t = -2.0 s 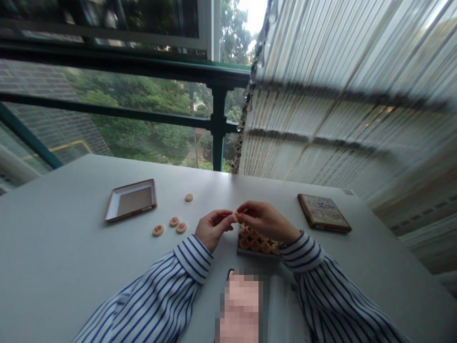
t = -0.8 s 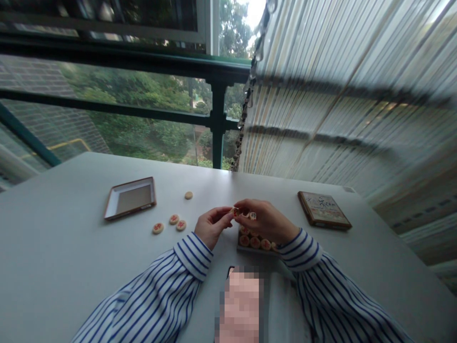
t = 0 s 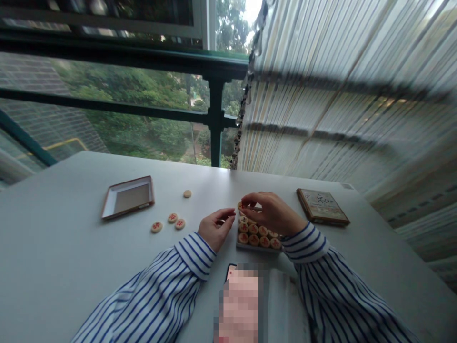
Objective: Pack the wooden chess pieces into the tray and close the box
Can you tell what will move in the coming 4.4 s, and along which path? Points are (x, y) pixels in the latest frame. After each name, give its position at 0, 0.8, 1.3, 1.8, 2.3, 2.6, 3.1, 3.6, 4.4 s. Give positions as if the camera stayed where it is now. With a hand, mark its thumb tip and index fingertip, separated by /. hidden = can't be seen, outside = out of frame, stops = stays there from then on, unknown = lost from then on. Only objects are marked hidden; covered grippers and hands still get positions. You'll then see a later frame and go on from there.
right hand: (244, 211)/(241, 205) (246, 215)/(247, 212) (244, 216)/(247, 216) stops

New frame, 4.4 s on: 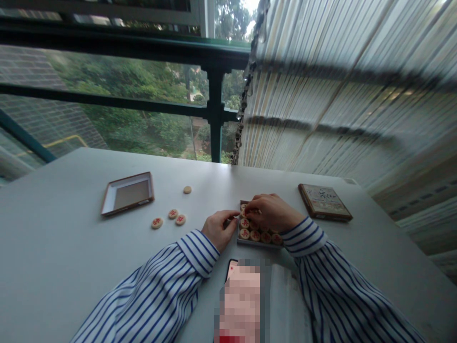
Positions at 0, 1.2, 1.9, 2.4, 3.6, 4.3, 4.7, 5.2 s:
left hand: (234, 220)/(240, 214) (234, 220)/(240, 214) (235, 220)/(239, 214) (234, 218)/(236, 213) (194, 185)/(194, 179) (190, 188)/(190, 182) (189, 191)/(191, 184) (191, 188)/(192, 186)
right hand: (249, 215)/(246, 213) (248, 215)/(246, 213) (256, 197)/(256, 200) (257, 193)/(256, 196) (249, 198)/(247, 200) (214, 188)/(212, 190) (208, 191)/(205, 190) (207, 193)/(205, 191)

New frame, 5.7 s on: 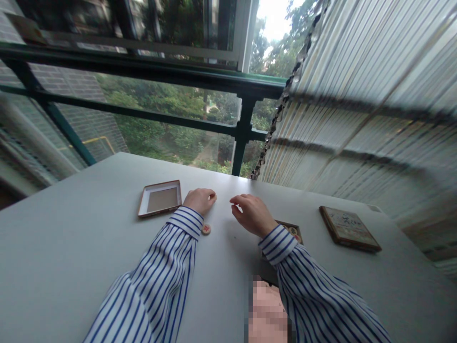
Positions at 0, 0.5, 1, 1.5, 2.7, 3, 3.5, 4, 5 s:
round wooden chess piece: (213, 197) (218, 193) (227, 191) (238, 194) (258, 207) (259, 208) (260, 208) stops
left hand: (216, 197)/(216, 197) (221, 193)/(221, 192) (229, 192)/(229, 190) (240, 195)/(240, 193) (258, 207)/(257, 207) (259, 208)/(258, 209) (259, 209)/(258, 208) (260, 213)/(257, 206) (261, 213)/(257, 208)
right hand: (234, 206)/(230, 204) (238, 203)/(234, 200) (248, 204)/(244, 200) (261, 211)/(255, 206) (263, 209)/(258, 206) (264, 210)/(258, 206) (263, 211)/(257, 208) stops

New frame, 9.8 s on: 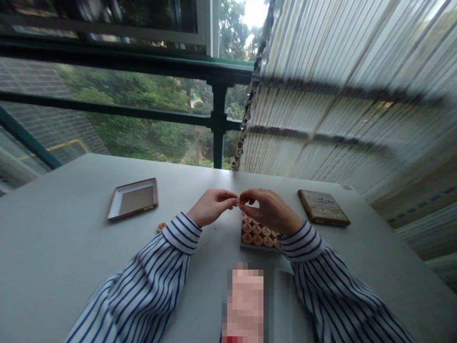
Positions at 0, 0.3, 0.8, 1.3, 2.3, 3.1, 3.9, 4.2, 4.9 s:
round wooden chess piece: (241, 202) (242, 200) (246, 198) (250, 201) (252, 209) stops
left hand: (239, 202)/(240, 200) (240, 204)/(241, 201) (241, 215)/(243, 209) (243, 219)/(248, 217) stops
right hand: (243, 207)/(240, 202) (245, 205)/(243, 200) (248, 203)/(247, 199) (249, 204)/(251, 202) (250, 211)/(252, 210) (251, 212)/(251, 211) (252, 211)/(250, 211) stops

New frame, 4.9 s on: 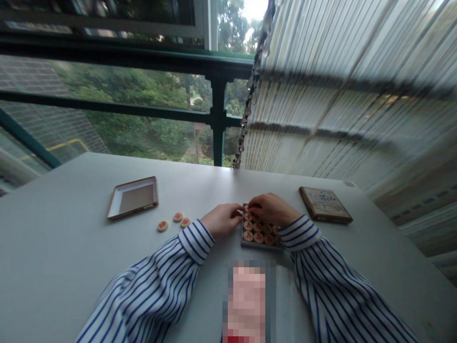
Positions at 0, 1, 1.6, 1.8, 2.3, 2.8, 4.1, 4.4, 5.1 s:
left hand: (241, 219)/(249, 213) (242, 218)/(249, 213) (240, 214)/(244, 206) (240, 211)/(243, 204) (234, 196)/(234, 197) (215, 195)/(213, 196) (160, 212)/(161, 208) (157, 213)/(158, 209) (163, 219)/(162, 212)
right hand: (251, 209)/(249, 211) (251, 209)/(249, 210) (261, 197)/(259, 197) (262, 195)/(260, 197) (266, 185)/(263, 185) (264, 182)/(263, 188) (226, 202)/(223, 203) (201, 203)/(198, 204) (180, 209)/(175, 208)

